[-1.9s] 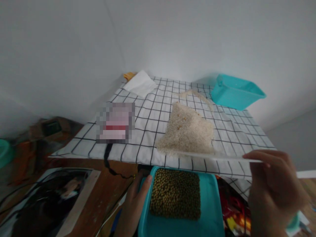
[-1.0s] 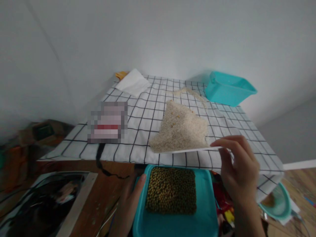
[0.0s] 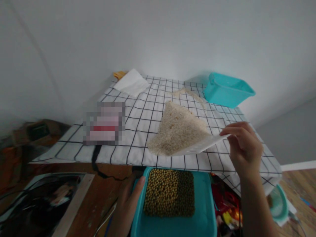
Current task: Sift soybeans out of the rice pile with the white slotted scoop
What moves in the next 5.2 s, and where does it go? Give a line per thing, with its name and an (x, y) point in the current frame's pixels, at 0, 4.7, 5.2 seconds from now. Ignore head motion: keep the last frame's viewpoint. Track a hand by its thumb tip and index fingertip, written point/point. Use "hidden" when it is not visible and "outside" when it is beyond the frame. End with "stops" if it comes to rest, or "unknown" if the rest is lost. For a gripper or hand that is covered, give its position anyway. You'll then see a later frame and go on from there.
white slotted scoop: (201, 145) (215, 114) (221, 117)
right hand: (228, 134)/(221, 137) (232, 106)/(230, 102) (236, 109)/(234, 105)

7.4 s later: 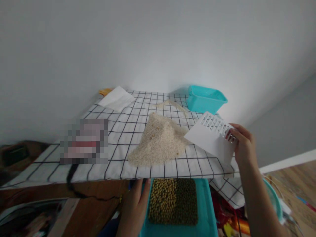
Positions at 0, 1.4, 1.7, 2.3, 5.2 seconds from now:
white slotted scoop: (212, 136) (213, 152) (211, 152) (208, 161) (205, 128)
right hand: (230, 131)/(227, 127) (233, 143)/(230, 138) (229, 142)/(227, 136) (226, 147)/(224, 142) (218, 123)/(217, 121)

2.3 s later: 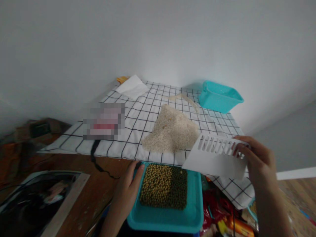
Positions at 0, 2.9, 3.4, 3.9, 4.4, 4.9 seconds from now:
white slotted scoop: (216, 156) (215, 125) (213, 127) (215, 130) (217, 133) (228, 141)
left hand: (142, 166)/(142, 161) (135, 177)/(141, 169) (134, 178)/(142, 170) (133, 179)/(139, 168) (136, 175)/(141, 164) (139, 171)/(141, 163)
right hand: (237, 145)/(235, 140) (230, 121)/(228, 120) (228, 123)/(226, 121) (233, 125)/(231, 122) (235, 127)/(233, 124) (249, 137)/(249, 133)

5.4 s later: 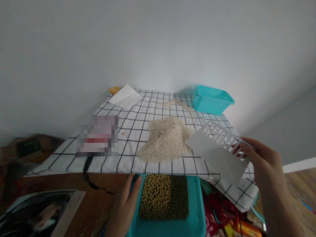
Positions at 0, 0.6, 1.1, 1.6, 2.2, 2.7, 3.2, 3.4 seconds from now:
white slotted scoop: (221, 151) (237, 165) (232, 171) (206, 126) (210, 130) (210, 132) (227, 159) (233, 172)
left hand: (138, 179)/(139, 175) (139, 178)/(137, 172) (139, 179)/(139, 173) (137, 186)/(140, 176) (136, 189)/(142, 179) (139, 185)/(142, 178) (139, 186)/(141, 178) (140, 183)/(140, 176)
right hand: (240, 144)/(238, 139) (260, 157)/(257, 154) (255, 164)/(251, 158) (224, 123)/(223, 118) (231, 125)/(229, 122) (233, 129)/(231, 124) (252, 156)/(249, 152) (260, 168)/(255, 162)

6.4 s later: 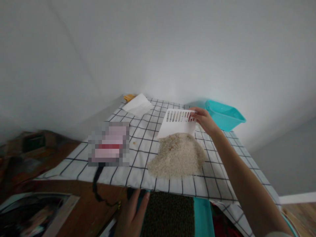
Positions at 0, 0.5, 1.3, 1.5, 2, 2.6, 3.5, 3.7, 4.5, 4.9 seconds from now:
white slotted scoop: (178, 124) (185, 125) (216, 126) (215, 136) (203, 126) (190, 125) (206, 128) (242, 149) (244, 196) (223, 175)
left hand: (141, 207)/(147, 197) (149, 198)/(146, 186) (140, 205)/(147, 197) (137, 207)/(147, 197) (135, 208)/(147, 196) (147, 200)/(144, 191) (135, 209)/(146, 195) (142, 204)/(151, 193) (157, 198)/(162, 190) (154, 191)/(155, 183)
right hand: (190, 114)/(188, 113) (199, 114)/(197, 114) (232, 124)/(231, 121) (229, 132)/(227, 129) (217, 122)/(212, 118) (205, 118)/(200, 115) (226, 123)/(223, 120) (267, 151)/(268, 145) (280, 203)/(275, 194) (251, 178)/(248, 171)

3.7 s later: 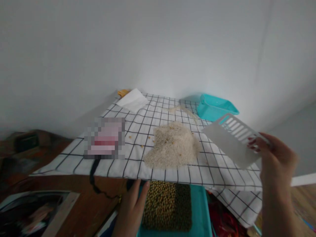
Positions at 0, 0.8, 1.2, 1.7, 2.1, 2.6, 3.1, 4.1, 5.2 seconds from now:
white slotted scoop: (234, 140) (235, 181) (216, 164) (216, 166) (218, 175) (212, 172) (208, 172) (215, 147) (197, 134)
left hand: (140, 194)/(149, 185) (155, 188)/(159, 181) (151, 182)/(152, 175) (144, 187)/(145, 178) (146, 184)/(144, 176) (146, 184)/(143, 176) (146, 184)/(145, 176) (146, 185)/(145, 177) (140, 186)/(141, 178)
right hand: (256, 140)/(257, 134) (266, 186)/(263, 178) (241, 165)/(239, 159) (241, 167)/(240, 161) (245, 176)/(243, 169) (238, 172)/(234, 164) (236, 172)/(232, 165) (239, 148)/(235, 144) (226, 137)/(224, 130)

